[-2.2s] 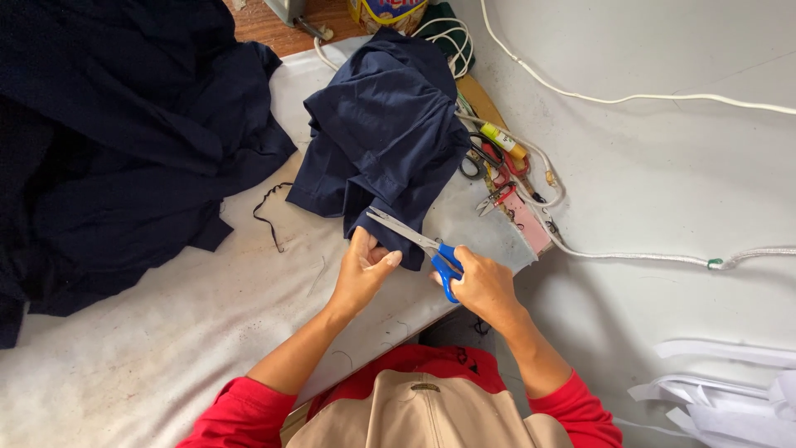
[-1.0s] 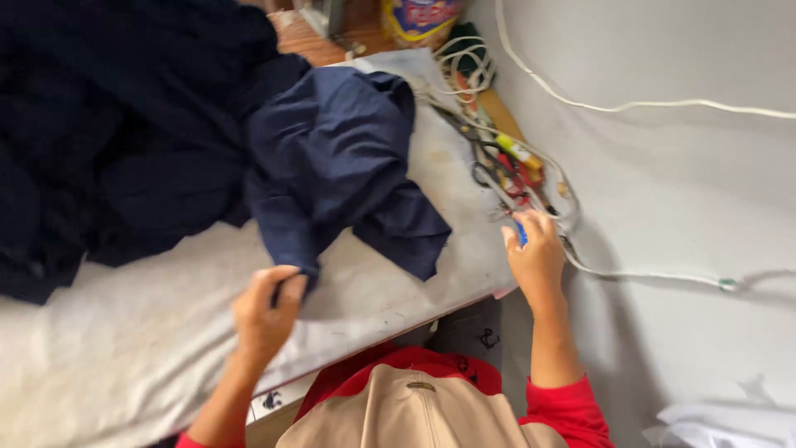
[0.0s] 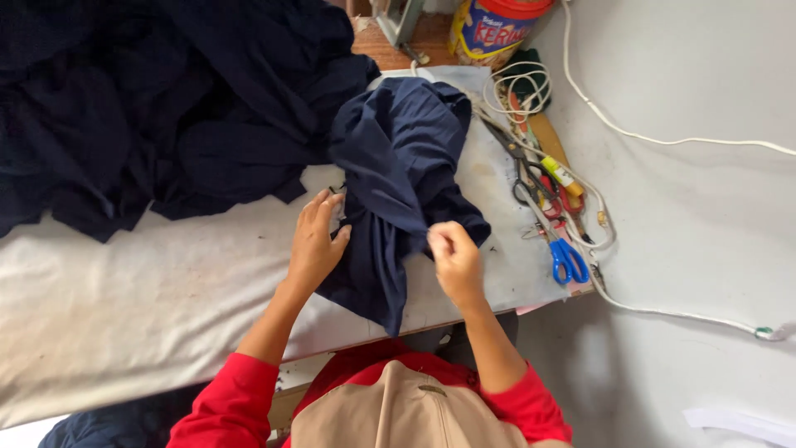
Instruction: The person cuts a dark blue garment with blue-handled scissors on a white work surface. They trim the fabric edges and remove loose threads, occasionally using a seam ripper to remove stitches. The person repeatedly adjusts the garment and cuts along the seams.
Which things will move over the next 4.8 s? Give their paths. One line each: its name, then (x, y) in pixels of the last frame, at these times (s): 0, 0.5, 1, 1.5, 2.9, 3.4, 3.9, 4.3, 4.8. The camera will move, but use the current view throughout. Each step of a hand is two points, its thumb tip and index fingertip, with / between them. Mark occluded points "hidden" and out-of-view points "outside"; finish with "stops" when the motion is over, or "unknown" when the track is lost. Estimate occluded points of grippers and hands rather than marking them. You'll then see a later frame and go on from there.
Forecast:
blue-handled scissors: (556, 243) (556, 243) (556, 243) (556, 243) (556, 243) (556, 243) (557, 244) (554, 262) (496, 190)
dark blue garment: (398, 187) (412, 198) (418, 185) (424, 196) (571, 244) (489, 25) (374, 155) (373, 167) (378, 159)
left hand: (346, 229)/(339, 198) (358, 248)/(359, 225) (451, 263)/(439, 239) (413, 268)/(411, 238) (416, 180)/(434, 170) unknown
right hand: (433, 233)/(428, 235) (472, 253)/(470, 251) (434, 246)/(441, 222) (512, 279)/(502, 273) outside (766, 185)/(749, 178) (547, 268)/(550, 260) (560, 283)/(564, 276) (550, 234)/(547, 216)

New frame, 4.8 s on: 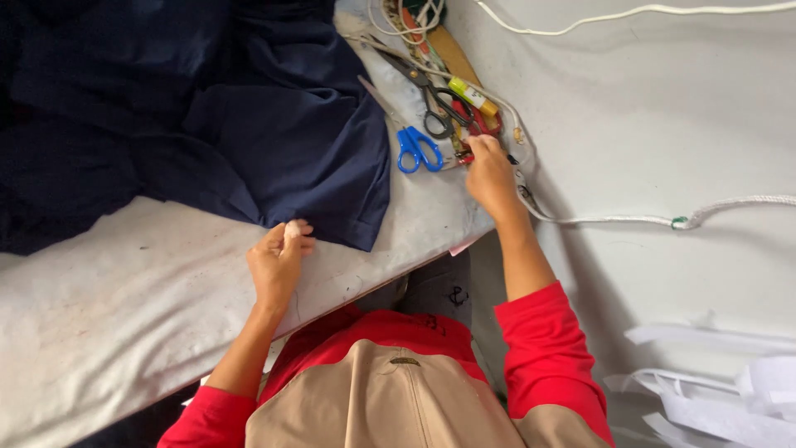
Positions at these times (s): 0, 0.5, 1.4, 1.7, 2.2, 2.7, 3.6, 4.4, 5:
dark blue garment: (261, 124) (249, 119) (272, 143) (267, 141) (255, 116) (258, 112) (246, 111) (250, 117) (235, 120)
small red-handled thread snips: (463, 158) (474, 199) (347, 200) (357, 235) (330, 244) (324, 253) (349, 211) (352, 216) (363, 221)
left hand: (296, 226)/(311, 229) (329, 203)/(329, 197) (323, 197)/(335, 199) (328, 189)/(344, 195) (319, 178)/(318, 200) (309, 170)/(301, 193) (301, 163)/(307, 181) (310, 172)/(325, 182) (302, 177)/(282, 200)
right hand: (474, 164)/(467, 146) (471, 198)/(476, 193) (345, 216)/(344, 220) (349, 235)/(360, 256) (327, 237)/(327, 246) (335, 256)/(331, 257) (354, 214)/(365, 213) (358, 221)/(362, 223) (365, 230)/(371, 239)

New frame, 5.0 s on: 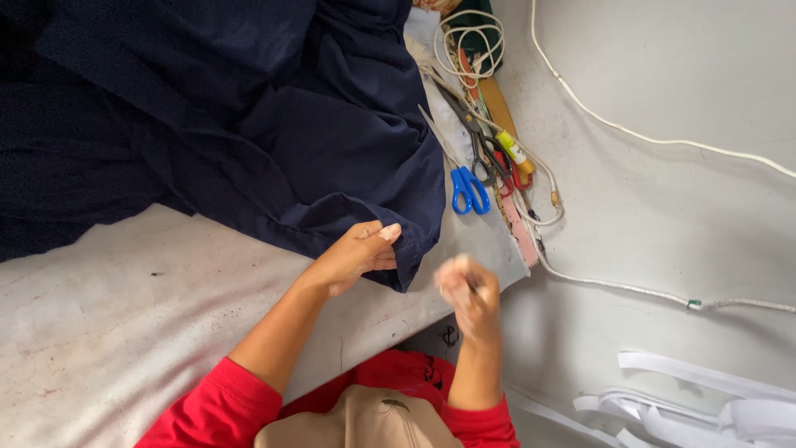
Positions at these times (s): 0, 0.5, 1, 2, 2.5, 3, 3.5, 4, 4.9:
dark blue garment: (296, 131) (300, 133) (300, 125) (297, 128) (294, 129) (300, 134) (298, 132) (287, 117) (285, 107)
small red-handled thread snips: (468, 281) (423, 263) (436, 266) (423, 257) (431, 251) (437, 337) (431, 282) (431, 207) (415, 221)
left hand: (409, 225)/(383, 247) (409, 234)/(382, 254) (403, 230)/(380, 249) (399, 245)/(386, 255) (398, 246)/(387, 256) (400, 235)/(402, 253) (400, 217)/(421, 247) (377, 207)/(391, 241) (376, 224)/(394, 245)
right hand: (453, 286)/(447, 292) (407, 260)/(409, 249) (428, 270)/(422, 257) (417, 262)/(423, 259) (427, 257)/(427, 258) (409, 339)/(406, 344) (397, 277)/(398, 282) (422, 220)/(422, 218) (412, 218)/(410, 213)

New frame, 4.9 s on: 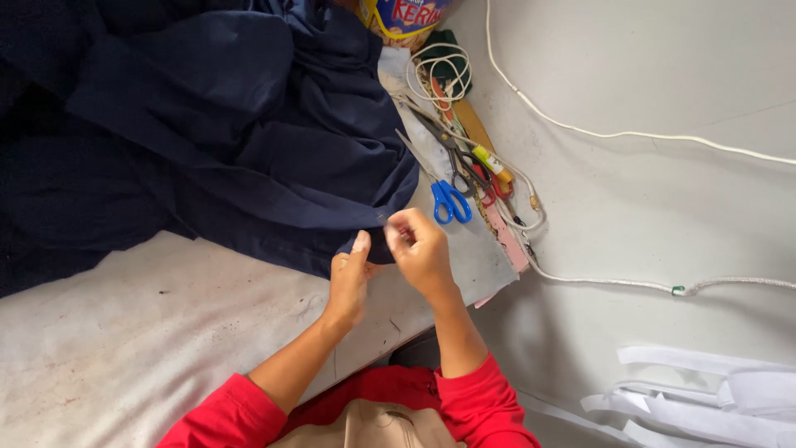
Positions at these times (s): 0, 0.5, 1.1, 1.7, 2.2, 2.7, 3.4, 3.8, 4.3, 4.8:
small red-handled thread snips: (398, 230) (440, 249) (421, 300) (415, 257) (418, 256) (418, 257) (419, 258) (422, 253) (418, 250) (425, 257)
left hand: (364, 237)/(382, 256) (357, 211)/(371, 217) (365, 225)/(372, 238) (364, 227)/(374, 242) (367, 229)/(373, 244) (369, 228)/(362, 247) (373, 228)/(360, 246) (372, 229)/(359, 246) (373, 231)/(367, 250) (362, 229)/(375, 239)
right hand: (395, 229)/(392, 224) (422, 240)/(429, 242) (406, 307)/(392, 295) (400, 257)/(409, 253) (404, 256)/(413, 253) (403, 258)/(414, 253) (407, 259)/(416, 256) (411, 253)/(418, 251) (404, 242)/(405, 238) (411, 256)/(419, 254)

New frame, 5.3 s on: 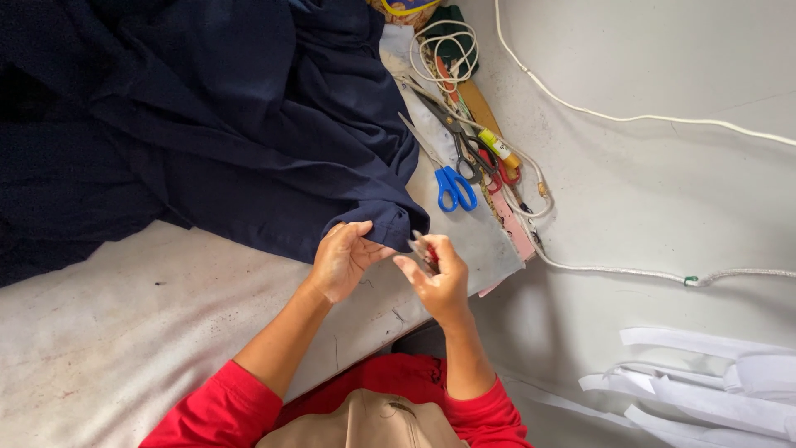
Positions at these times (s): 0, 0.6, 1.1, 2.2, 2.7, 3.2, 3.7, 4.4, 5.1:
dark blue garment: (276, 126) (275, 126) (275, 126) (280, 121) (281, 120) (313, 144) (341, 152) (342, 139) (320, 107)
small red-handled thread snips: (424, 251) (426, 302) (422, 287) (480, 235) (512, 216) stops
left hand: (366, 225)/(371, 241) (369, 224)/(365, 242) (370, 226)/(361, 243) (386, 231)/(390, 245) (335, 217)/(333, 209) (201, 182)/(155, 122) (248, 180)/(262, 165) (255, 215)/(256, 211) (180, 124)/(205, 110)
right hand: (400, 257)/(414, 250) (392, 287)/(396, 298) (392, 277)/(396, 286) (466, 232)/(460, 219) (400, 244)/(411, 232) (500, 251)/(513, 216) (529, 220)/(530, 224) (494, 234)/(505, 224) (470, 195)/(473, 186)

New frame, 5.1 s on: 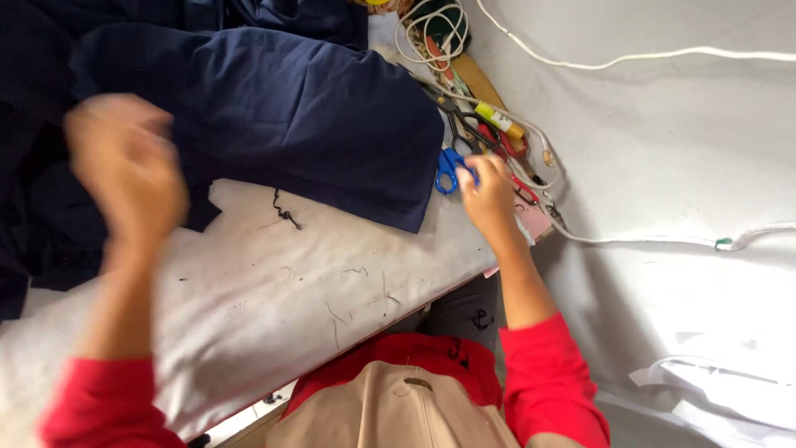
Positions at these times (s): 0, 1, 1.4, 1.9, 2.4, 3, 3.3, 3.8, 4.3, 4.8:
blue-handled scissors: (450, 162) (511, 238) (464, 303) (419, 256) (426, 219) (421, 218) (435, 227) (433, 224) stops
dark blue garment: (280, 112) (274, 109) (263, 103) (243, 98) (230, 98) (239, 99) stops
left hand: (154, 148)/(171, 133) (345, 175)/(356, 189) (325, 192)/(328, 192) (321, 183)/(319, 168) (326, 183)/(330, 164) (351, 201)/(352, 179) (352, 200)/(353, 177) (359, 201)/(358, 195) (360, 201)/(349, 206) (360, 203)/(350, 203)
right hand: (462, 176)/(466, 166) (508, 271)/(499, 264) (458, 335)/(464, 324) (413, 294)/(440, 280) (423, 249)/(433, 238) (418, 247)/(430, 231) (439, 254)/(445, 244) (436, 253)/(444, 242) stops

